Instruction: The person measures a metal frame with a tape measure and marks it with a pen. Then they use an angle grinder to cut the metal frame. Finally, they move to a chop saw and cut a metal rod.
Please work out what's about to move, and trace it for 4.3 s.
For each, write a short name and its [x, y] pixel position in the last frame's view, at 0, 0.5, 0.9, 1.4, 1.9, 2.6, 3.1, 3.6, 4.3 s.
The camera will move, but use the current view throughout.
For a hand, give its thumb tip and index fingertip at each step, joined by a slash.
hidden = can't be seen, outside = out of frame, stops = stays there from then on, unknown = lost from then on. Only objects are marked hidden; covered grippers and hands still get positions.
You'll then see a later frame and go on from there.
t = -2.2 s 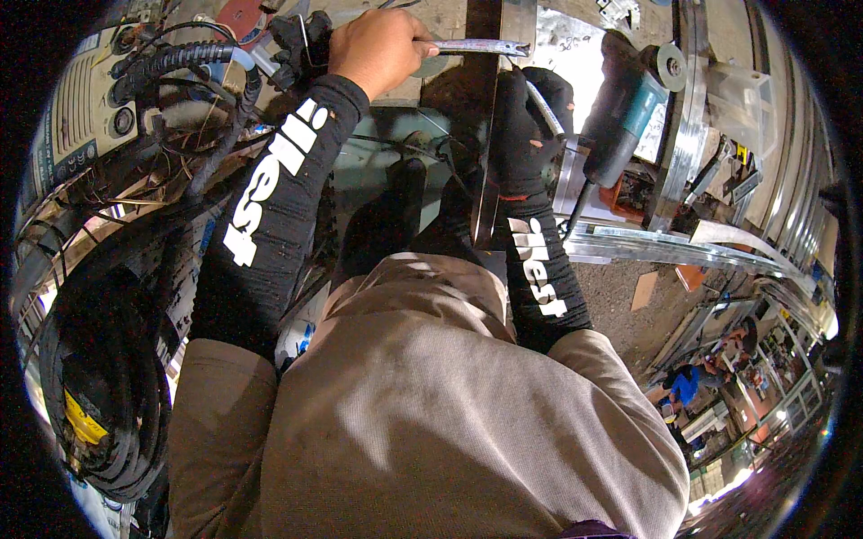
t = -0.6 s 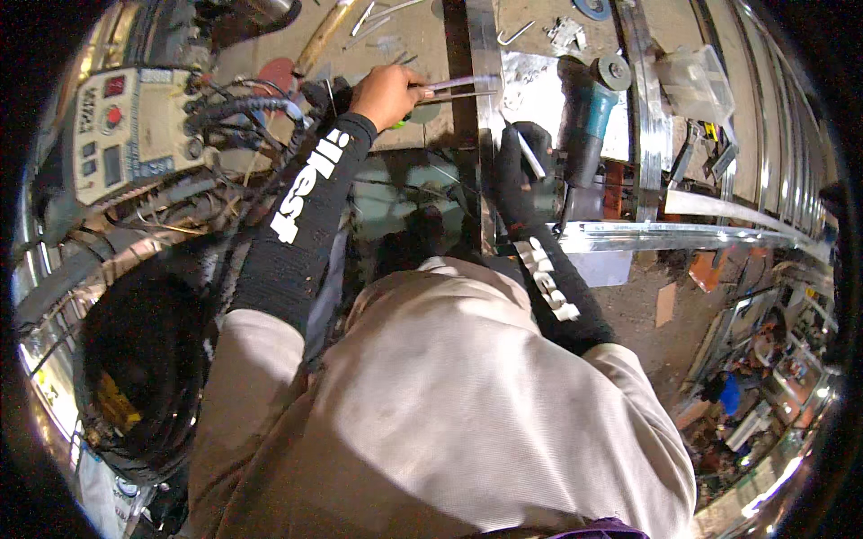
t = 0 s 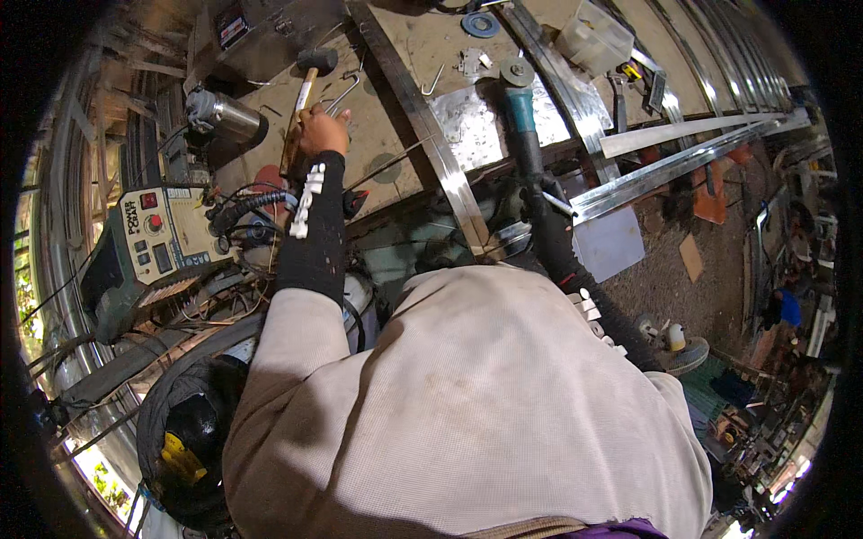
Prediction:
white marker pen: [557, 203] [497, 176] [515, 107] [467, 159] [429, 232] [361, 143] [351, 145] stops
long thin metal rod with bent end: [391, 163] [391, 163] [391, 163] [391, 163] [391, 163] [391, 163] [372, 151] [362, 147] [530, 175]
small hook-shaped metal rod: [433, 82] [433, 82] [433, 82] [433, 82] [433, 82] [433, 79] [469, 102] [519, 138] [602, 207]
left hand: [349, 111]/[322, 106] [465, 193]/[465, 180] [425, 189]/[421, 182] [437, 200]/[436, 190] [430, 238]/[423, 229] [354, 164]/[342, 161] [373, 188]/[367, 173] [366, 166]/[368, 156] [411, 151]/[409, 144]
right hand: [534, 189]/[531, 181] [461, 160]/[448, 155] [472, 127]/[465, 125] [441, 182]/[441, 183] [451, 212]/[449, 217] [435, 92]/[435, 90] [432, 83]/[435, 81] [539, 134]/[533, 129] [598, 212]/[599, 192]

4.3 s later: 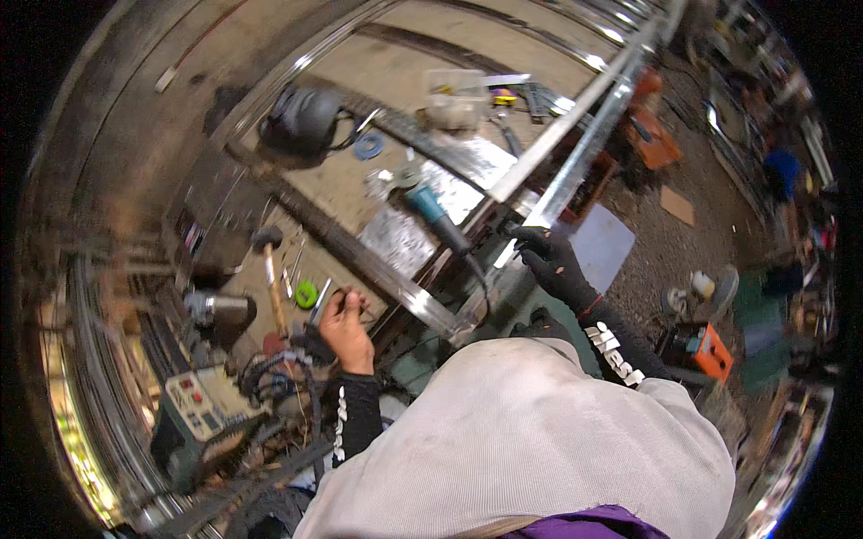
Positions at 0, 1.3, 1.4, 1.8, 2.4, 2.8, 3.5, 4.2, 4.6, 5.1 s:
long thin metal rod with bent end: [364, 307] [712, 141] [714, 141] [741, 124] [781, 167] [798, 205] [807, 299] [805, 388] [808, 424] [807, 408]
small hook-shaped metal rod: [514, 255] hidden hidden hidden hidden hidden [795, 346] [783, 409] [788, 448] [786, 455]
left hand: [352, 292]/[350, 287] [691, 155]/[687, 155] [693, 151]/[691, 151] [731, 125]/[730, 127] [771, 169]/[770, 172] [789, 203]/[788, 205] [801, 294]/[799, 295] [798, 384]/[797, 385] [802, 418]/[801, 418] [800, 407]/[799, 409]
right hand: [529, 254]/[520, 236] [651, 319]/[647, 320] [660, 309]/[656, 311] [704, 272]/[701, 273] [752, 267]/[751, 268] [754, 290]/[752, 297] [786, 358]/[784, 364] [776, 422]/[773, 425] [782, 456]/[781, 459] [783, 463]/[783, 463]

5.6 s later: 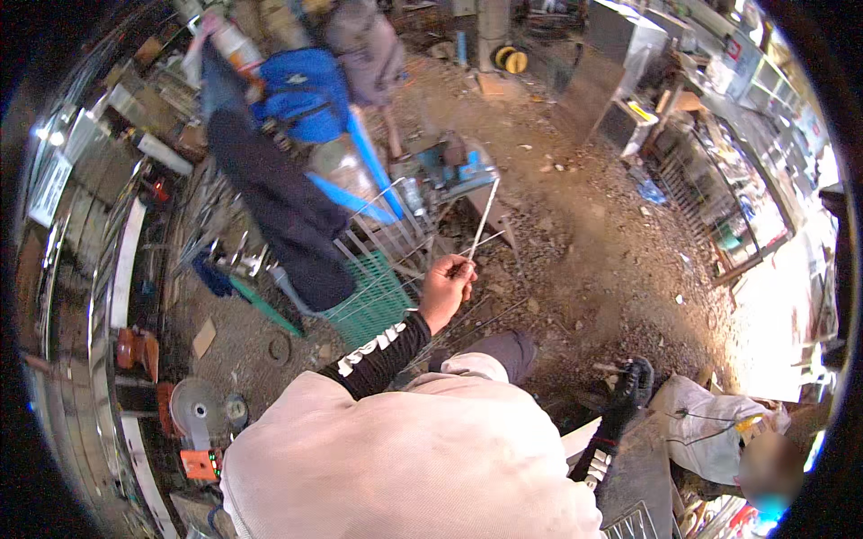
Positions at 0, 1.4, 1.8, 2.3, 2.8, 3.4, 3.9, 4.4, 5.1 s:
long thin metal rod with bent end: [476, 243] [542, 164] [515, 187] [499, 194] [511, 191] [477, 190] stops
left hand: [470, 267]/[473, 270] [553, 175]/[554, 181] [531, 193]/[538, 198] [518, 197]/[522, 201] [532, 191]/[529, 194] [484, 195]/[482, 200] stops
right hand: [638, 363]/[641, 352] [622, 146]/[618, 143] [541, 141]/[535, 144] [481, 115]/[466, 112] [468, 142]/[453, 147] [445, 139]/[439, 145] [437, 138]/[431, 146] [435, 130]/[429, 137] [472, 133]/[467, 138]

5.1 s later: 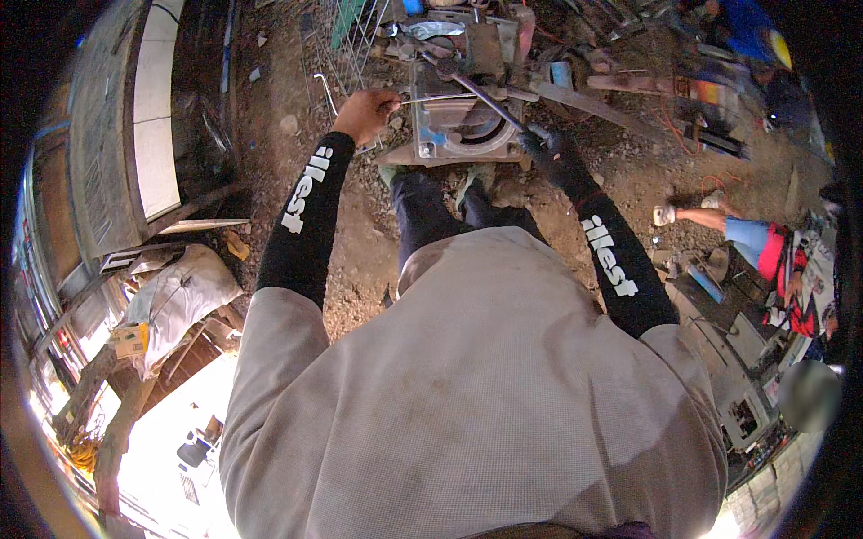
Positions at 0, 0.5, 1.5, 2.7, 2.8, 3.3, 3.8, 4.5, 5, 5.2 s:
long thin metal rod with bent end: [410, 101] [417, 97] [434, 95] [430, 95] [430, 95] [433, 98] [432, 101] stops
steel vise handle: [483, 96] [478, 113] [486, 115] [490, 117] [494, 115] [522, 93] [527, 77] [536, 89] [527, 81] [519, 80]
right hand: [520, 140]/[522, 132] [483, 167]/[492, 163] [466, 175]/[479, 176] [474, 167]/[479, 163] [486, 161]/[491, 156] [537, 124]/[539, 111] [549, 89]/[548, 74] [548, 102]/[546, 85] [551, 90]/[548, 73] [554, 88]/[552, 77]

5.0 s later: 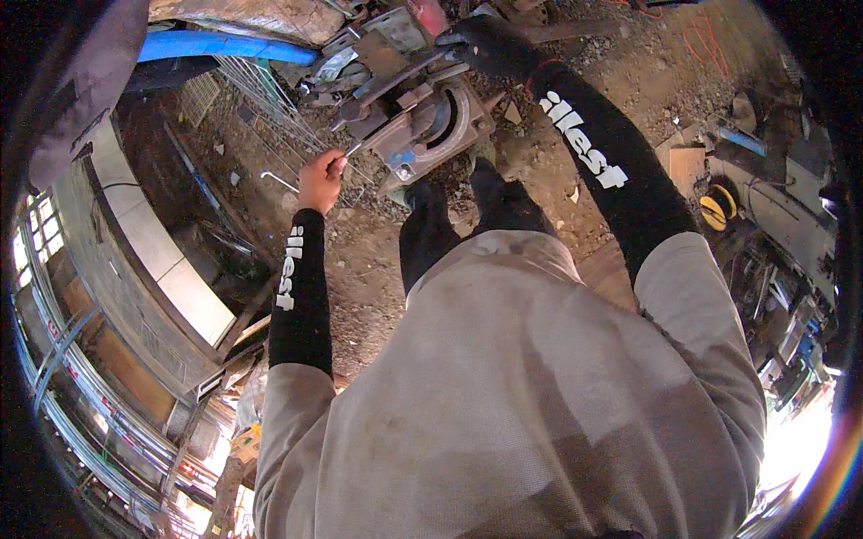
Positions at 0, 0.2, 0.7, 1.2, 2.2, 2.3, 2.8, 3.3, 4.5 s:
long thin metal rod with bent end: [355, 150] [355, 150] [358, 155] [354, 152] [310, 185] stops
small hook-shaped metal rod: hidden hidden hidden hidden hidden hidden [457, 144] [438, 149] [438, 149]
left hand: [342, 159]/[341, 155] [345, 159]/[343, 157] [348, 164]/[346, 162] [342, 163]/[340, 158] [369, 121]/[346, 129] [369, 122]/[347, 130] [366, 122]/[344, 135] [364, 119]/[342, 130] [376, 120]/[361, 126]
right hand: [454, 52]/[440, 39] [457, 47]/[449, 39] [459, 50]/[455, 59] [458, 52]/[452, 53] [455, 36]/[453, 31] [458, 31]/[455, 28] [452, 120]/[447, 117] [463, 112]/[465, 107] [473, 163]/[465, 143]

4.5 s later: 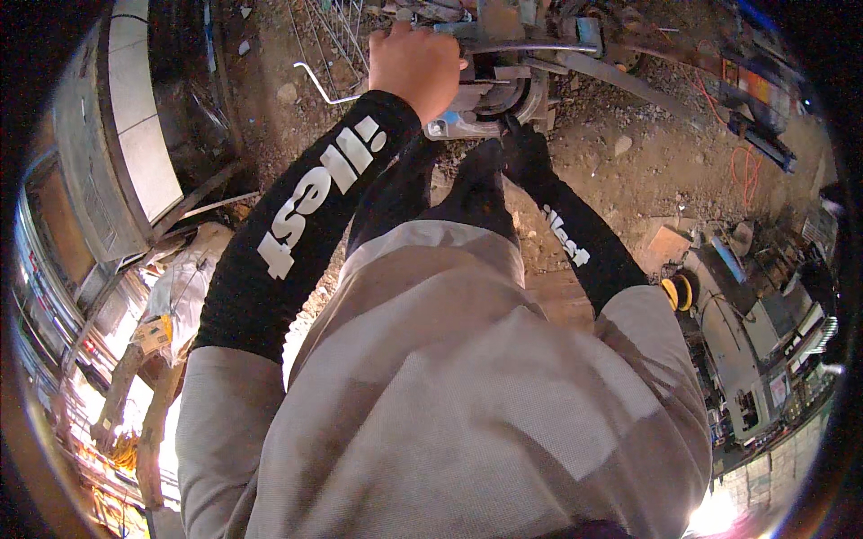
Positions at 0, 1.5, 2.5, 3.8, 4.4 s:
left hand: [456, 67]/[434, 63] [422, 17]/[381, 2] [413, 69]/[396, 63] [493, 159]/[483, 128] [483, 155]/[477, 147]
right hand: [502, 150]/[505, 128] [461, 188]/[457, 187] [486, 144]/[480, 123] [539, 126]/[514, 99] [552, 120]/[543, 102]

